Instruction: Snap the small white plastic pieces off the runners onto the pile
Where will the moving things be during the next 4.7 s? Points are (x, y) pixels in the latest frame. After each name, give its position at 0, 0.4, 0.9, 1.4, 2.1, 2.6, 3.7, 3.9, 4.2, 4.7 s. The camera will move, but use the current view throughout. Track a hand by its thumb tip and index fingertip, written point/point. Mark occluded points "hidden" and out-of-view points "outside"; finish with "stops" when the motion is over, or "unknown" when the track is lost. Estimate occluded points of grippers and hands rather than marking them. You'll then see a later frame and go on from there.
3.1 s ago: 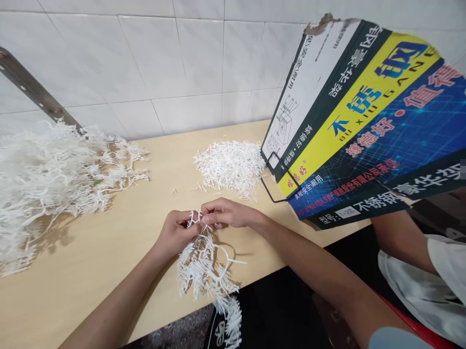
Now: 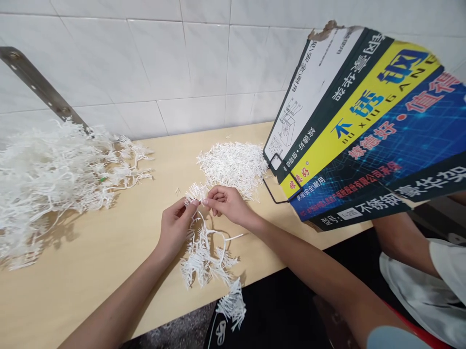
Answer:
white branching plastic runner: (207, 250) (206, 250) (205, 259) (204, 251) (206, 258) (208, 259) (205, 255) (204, 259) (205, 258) (203, 263)
left hand: (199, 201)/(194, 215) (202, 201)/(199, 211) (204, 210)/(200, 219) (203, 201)/(199, 213) (207, 211)/(197, 222) (207, 211)/(201, 218) (206, 207)/(195, 219) (205, 209)/(192, 221) (208, 211)/(196, 220) (207, 213)/(194, 223)
right hand: (202, 203)/(209, 201) (199, 210)/(206, 209) (204, 217)/(206, 218) (210, 195)/(209, 188) (210, 213)/(214, 217) (220, 198)/(217, 201) (205, 206)/(206, 215) (209, 210)/(211, 214) (209, 210)/(212, 215) (216, 202)/(215, 208)

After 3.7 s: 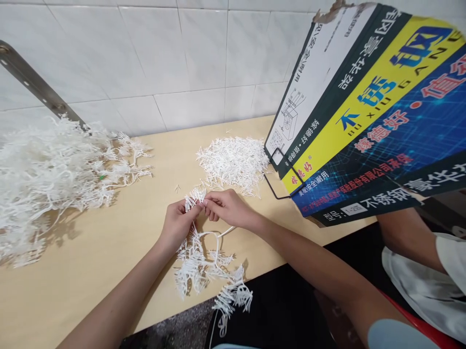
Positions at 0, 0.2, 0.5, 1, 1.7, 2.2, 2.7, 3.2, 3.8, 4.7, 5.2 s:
white branching plastic runner: (205, 252) (204, 256) (205, 255) (203, 260) (206, 256) (206, 258) (207, 252) (203, 249) (207, 255) (202, 264) (206, 268)
left hand: (204, 203)/(194, 216) (204, 206)/(191, 218) (208, 207)/(195, 217) (206, 210)/(193, 220) (203, 202)/(196, 216) (202, 213)/(190, 222) (197, 200)/(194, 213) (194, 200)/(195, 203) (203, 202)/(197, 215) (208, 207)/(196, 219) (210, 215)/(201, 225)
right hand: (204, 203)/(205, 212) (208, 207)/(210, 211) (208, 206)/(212, 212) (215, 199)/(215, 204) (203, 204)/(206, 209) (209, 212)/(213, 215) (214, 194)/(215, 198) (206, 209)/(207, 214) (202, 202)/(204, 207) (213, 188)/(222, 203) (207, 216)/(217, 218)

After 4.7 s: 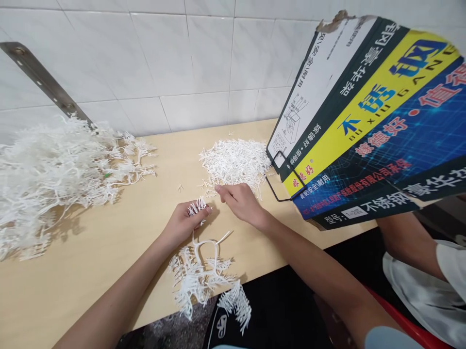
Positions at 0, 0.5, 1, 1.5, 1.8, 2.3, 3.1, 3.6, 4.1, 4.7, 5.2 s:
white branching plastic runner: (204, 263) (208, 266) (207, 264) (208, 268) (209, 260) (212, 254) (222, 252) (223, 253) (225, 257) (225, 262) (223, 252)
left hand: (211, 207)/(198, 218) (213, 214)/(203, 224) (210, 213)/(205, 222) (212, 218)/(207, 228) (205, 201)/(207, 211) (202, 196)/(210, 195) (208, 202)/(207, 197) (207, 203)/(208, 205) (209, 211)/(204, 219) (202, 211)/(195, 221) (208, 203)/(210, 205)
right hand: (216, 188)/(224, 203) (209, 216)/(219, 218) (205, 213)/(218, 221) (210, 218)/(221, 225) (214, 197)/(208, 185) (201, 209)/(207, 215) (205, 205)/(208, 204) (205, 205)/(209, 207) (209, 210)/(214, 215) (208, 217)/(213, 220) (209, 197)/(210, 202)

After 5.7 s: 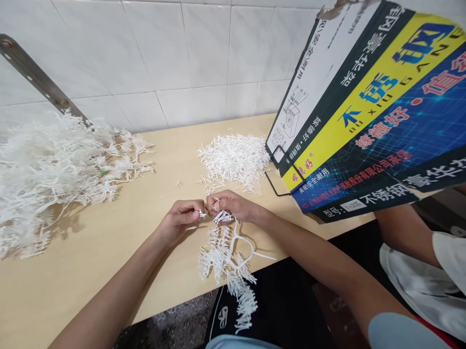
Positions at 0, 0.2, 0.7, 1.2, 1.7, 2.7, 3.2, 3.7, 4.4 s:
white branching plastic runner: (229, 252) (227, 249) (224, 244) (222, 243) (224, 250) (224, 236) (225, 235) (241, 226) (238, 224)
left hand: (203, 213)/(198, 222) (201, 197)/(200, 203) (210, 201)/(214, 203) (206, 199)/(206, 201) (206, 208)/(204, 216) (207, 199)/(209, 200) (197, 198)/(197, 207) (193, 248)/(189, 233) (233, 241)/(234, 214)
right hand: (211, 209)/(216, 213) (206, 200)/(208, 204) (208, 190)/(210, 193) (206, 205)/(214, 208) (207, 213)/(218, 217) (208, 193)/(217, 203) (208, 192)/(212, 200) (233, 184)/(241, 192) (228, 174)/(227, 181)

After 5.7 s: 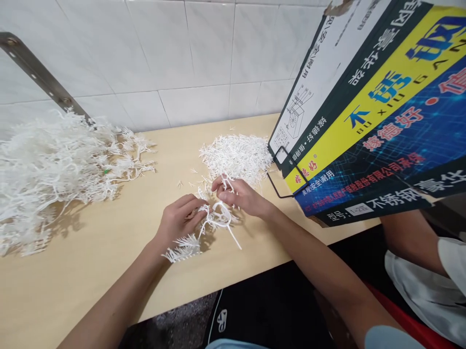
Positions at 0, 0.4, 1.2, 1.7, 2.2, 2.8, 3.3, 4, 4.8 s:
white branching plastic runner: (213, 216) (215, 226) (219, 225) (224, 227) (216, 220) (208, 213) (203, 211) (198, 209) (211, 214)
left hand: (204, 209)/(207, 208) (205, 214)/(211, 214) (206, 205)/(201, 211) (211, 204)/(207, 201) (202, 200)/(197, 191) (207, 206)/(204, 191) (209, 204)/(208, 201) (206, 204)/(202, 203) (197, 205)/(195, 196)
right hand: (218, 194)/(214, 192) (224, 218)/(217, 220) (214, 208)/(210, 212) (210, 204)/(210, 208) (212, 205)/(215, 208) (211, 193)/(212, 193) (212, 194)/(211, 194) (209, 194)/(211, 190) (216, 193)/(215, 200)

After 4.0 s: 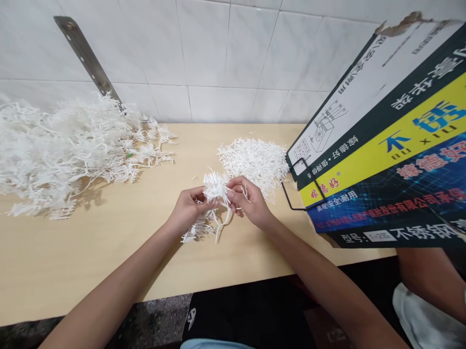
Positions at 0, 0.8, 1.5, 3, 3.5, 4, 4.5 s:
white branching plastic runner: (214, 206) (227, 212) (237, 217) (224, 213) (222, 242) (206, 230) (208, 240)
left hand: (223, 202)/(218, 200) (215, 201)/(212, 192) (209, 197)/(223, 198) (201, 209)/(208, 203) (232, 204)/(229, 209) (209, 192)/(200, 207) (226, 199)/(213, 215)
right hand: (227, 193)/(228, 189) (234, 192)/(232, 200) (228, 200)/(231, 202) (247, 182)/(243, 186) (222, 213)/(224, 217) (235, 199)/(221, 198) (224, 193)/(222, 198)

